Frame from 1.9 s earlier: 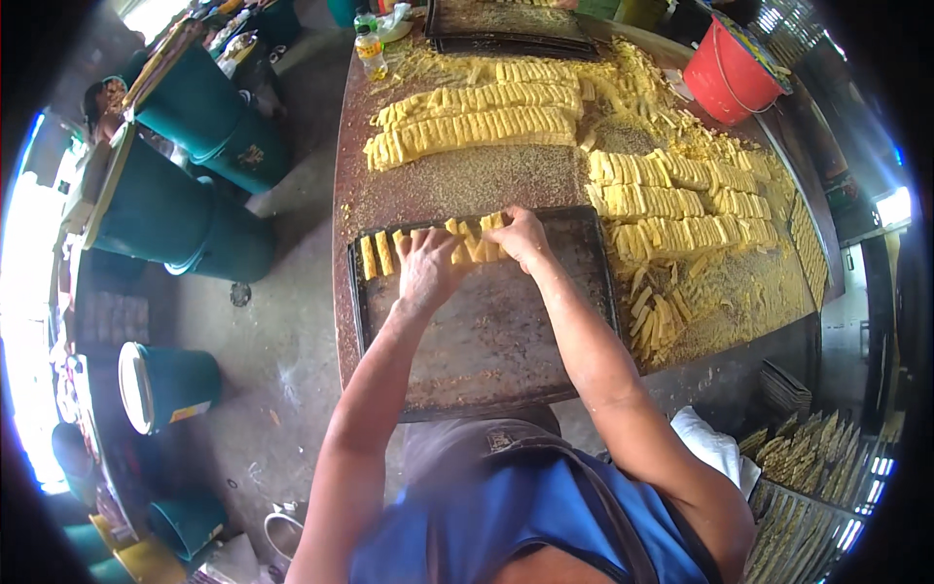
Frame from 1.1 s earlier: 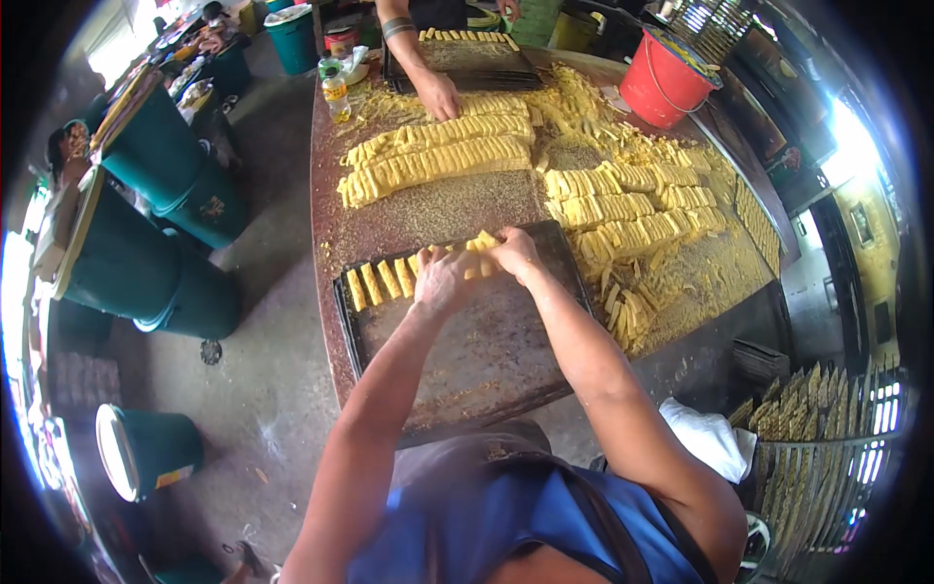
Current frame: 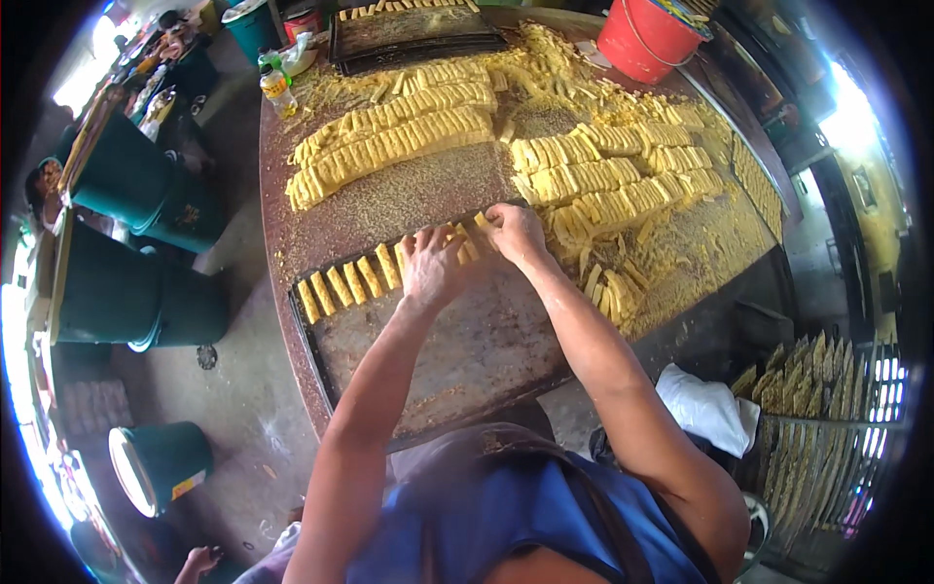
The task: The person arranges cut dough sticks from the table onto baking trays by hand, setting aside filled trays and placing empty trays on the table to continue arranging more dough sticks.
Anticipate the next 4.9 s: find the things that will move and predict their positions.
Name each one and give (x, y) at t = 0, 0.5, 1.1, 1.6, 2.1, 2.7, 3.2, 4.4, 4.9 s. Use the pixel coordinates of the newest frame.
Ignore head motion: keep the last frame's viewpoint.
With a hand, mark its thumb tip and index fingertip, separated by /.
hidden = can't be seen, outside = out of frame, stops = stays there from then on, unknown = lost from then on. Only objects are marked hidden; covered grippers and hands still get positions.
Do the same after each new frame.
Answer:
handful of dough sticks: hidden hidden (617, 250) (502, 210) (510, 224) (510, 224) (510, 224) hidden hidden
handful of dough sticks: hidden hidden hidden hidden hidden (629, 277) (625, 282) (357, 312) (354, 316)
left hand: (468, 265)/(460, 238) (449, 273)/(444, 241) (365, 314)/(362, 300) (448, 287)/(449, 270) (499, 258)/(492, 234) (507, 288)/(511, 279) (601, 358)/(602, 309) (330, 319)/(332, 313) (329, 340)/(314, 322)
right hand: (483, 229)/(489, 219) (624, 251)/(625, 252) (608, 265)/(615, 254) (502, 200)/(505, 196) (573, 206)/(573, 202) (623, 287)/(630, 271) (616, 296)/(624, 282) (355, 315)/(355, 309) (361, 317)/(375, 307)

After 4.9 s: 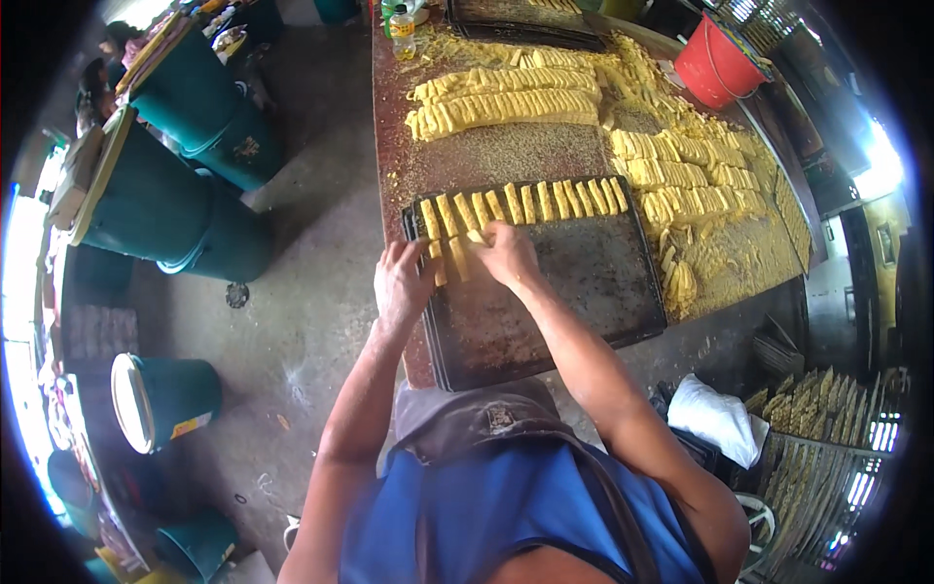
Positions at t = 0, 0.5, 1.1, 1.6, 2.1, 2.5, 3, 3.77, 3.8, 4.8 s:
handful of dough sticks: hidden hidden (682, 275) (690, 268) (576, 244) (498, 227) (505, 229) (527, 229) (530, 226) (569, 227)
left hand: (439, 260)/(426, 239) (460, 277)/(460, 255) (630, 294)/(637, 275) (660, 314)/(671, 278) (479, 261)/(477, 241) (486, 273)/(488, 246) (499, 266)/(496, 237) (527, 266)/(522, 238) (528, 265)/(522, 237) (529, 272)/(528, 242)
right hand: (470, 246)/(483, 240) (472, 244)/(473, 239) (679, 280)/(688, 285) (681, 270)/(676, 267) (566, 243)/(566, 229) (491, 237)/(507, 217) (499, 239)/(505, 224) (538, 231)/(545, 223) (540, 230)/(547, 222) (562, 235)/(569, 219)

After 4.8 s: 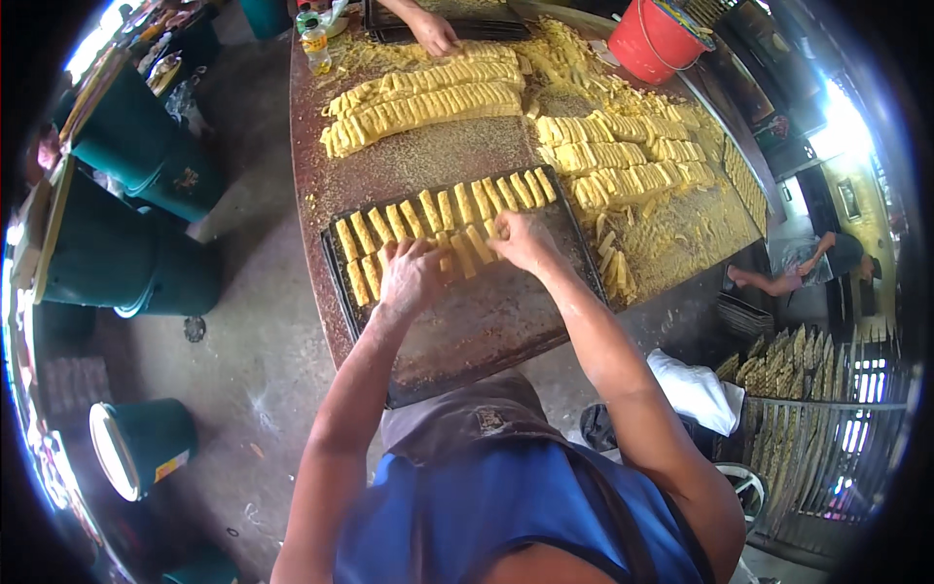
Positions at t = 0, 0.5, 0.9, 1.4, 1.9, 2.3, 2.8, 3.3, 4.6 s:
handful of dough sticks: hidden hidden (607, 264) (538, 233) (520, 225) (518, 231) (518, 231) hidden hidden
handful of dough sticks: hidden hidden hidden hidden hidden (618, 278) (632, 264) (544, 217) (557, 223)
left hand: (455, 282)/(451, 252) (446, 269)/(433, 243) (453, 253)/(449, 242) (452, 254)/(448, 240) (509, 261)/(508, 237) (442, 265)/(435, 252) (451, 253)/(450, 242) (535, 260)/(534, 236) (486, 275)/(487, 261)
right hand: (488, 239)/(495, 221) (597, 228)/(609, 233) (596, 269)/(608, 268) (529, 233)/(531, 220) (521, 226)/(526, 212) (617, 226)/(621, 235) (624, 265)/(631, 262) (535, 224)/(543, 212) (556, 227)/(560, 221)

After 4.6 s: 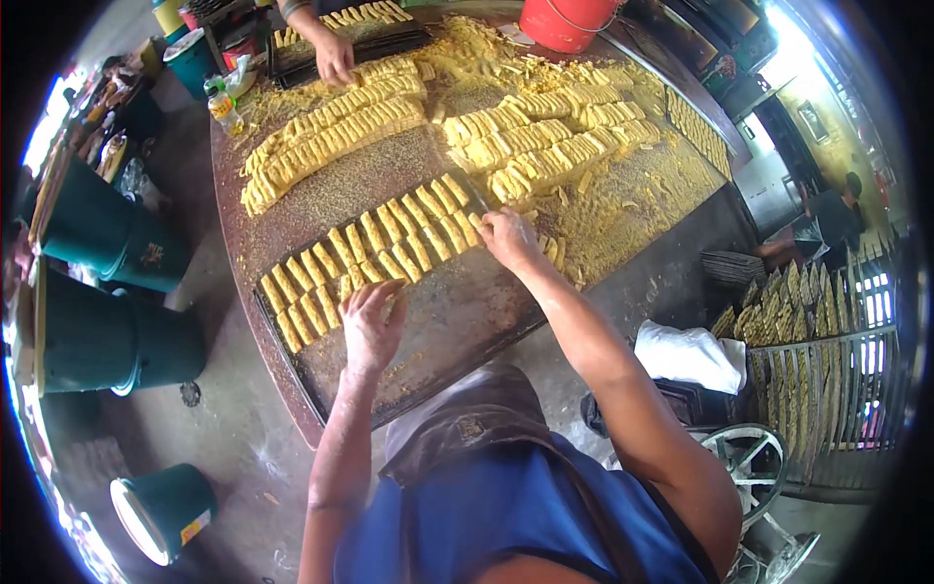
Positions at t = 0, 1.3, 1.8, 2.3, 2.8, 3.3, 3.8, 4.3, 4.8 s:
handful of dough sticks: hidden (545, 249) (530, 246) (318, 354) (344, 343) (336, 352) (330, 359) (330, 359) hidden
single dough stick: hidden (448, 256) (272, 341) (309, 367) (309, 365) (309, 371) (309, 371) (309, 371) hidden
left hand: (403, 297)/(401, 284) (447, 254)/(449, 256) (274, 337)/(278, 329) (326, 391)/(315, 372) (332, 387)/(320, 362) (318, 372)/(305, 351) (312, 381)/(300, 363) (272, 361)/(266, 354) (443, 252)/(443, 239)
right hand: (481, 227)/(485, 220) (543, 261)/(548, 252) (540, 223)/(536, 221) (322, 355)/(325, 344) (348, 350)/(347, 320) (345, 336)/(339, 325) (352, 341)/(352, 328) (603, 166)/(605, 163) (600, 132)/(605, 133)

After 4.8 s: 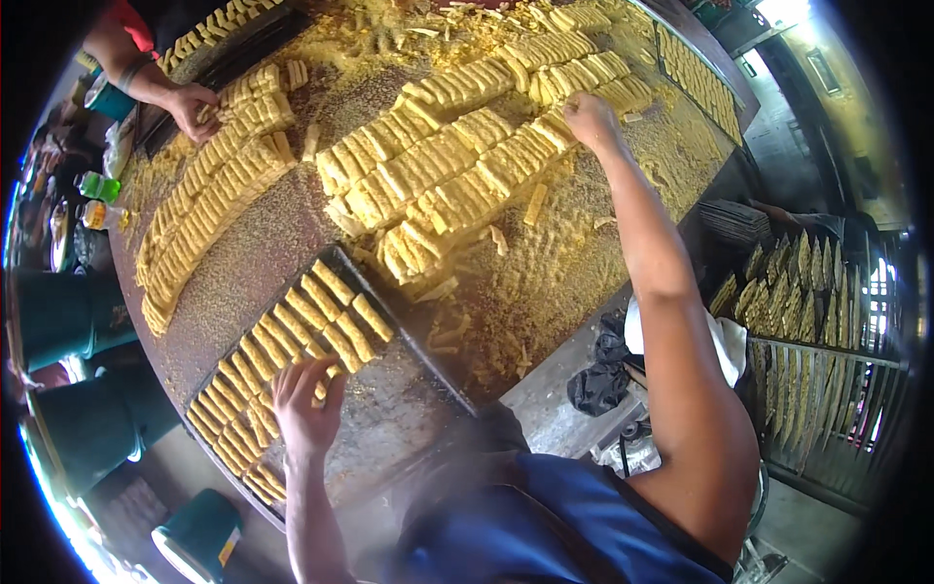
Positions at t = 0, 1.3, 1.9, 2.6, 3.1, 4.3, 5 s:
long row of cut dough sticks: (474, 193) (474, 193) (474, 193) (499, 187) (528, 197) (490, 221) (490, 221)
single dough stick: hidden (227, 477) (201, 311) (238, 269) stops
handful of dough sticks: hidden hidden hidden hidden hidden (634, 189) (283, 421)
left hand: (336, 376)/(330, 362) (229, 492)/(228, 487) (203, 331)/(200, 322) (452, 247)/(433, 195) (440, 253)/(429, 216) (270, 409)/(264, 403) (294, 480)/(273, 463)
right hand: (565, 108)/(572, 107) (256, 470)/(256, 460) (479, 248)/(486, 234) (536, 155)/(539, 144) (595, 154)/(601, 150) (637, 174)/(630, 170) (283, 438)/(283, 398)

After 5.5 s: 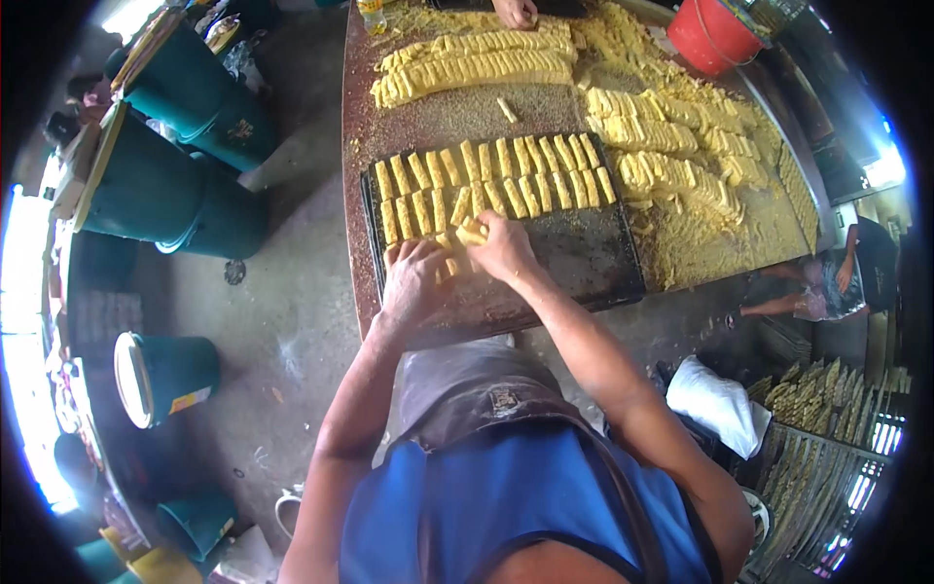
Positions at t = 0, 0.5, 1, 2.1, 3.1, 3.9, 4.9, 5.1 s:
handful of dough sticks: (471, 232) (490, 231) (514, 228) (530, 227) (567, 222) (566, 225) (592, 227) (592, 227)
left hand: (455, 281)/(452, 254) (485, 283)/(479, 249) (499, 273)/(497, 246) (495, 248)/(499, 228) (506, 240)/(485, 233) (547, 261)/(548, 237) (559, 235)/(545, 233) (551, 234)/(543, 217)
right hand: (464, 247)/(476, 221) (490, 246)/(500, 228) (522, 238)/(528, 224) (542, 231)/(549, 217) (541, 236)/(550, 237) (556, 237)/(565, 233) (727, 208)/(721, 209) (729, 210)/(727, 212)

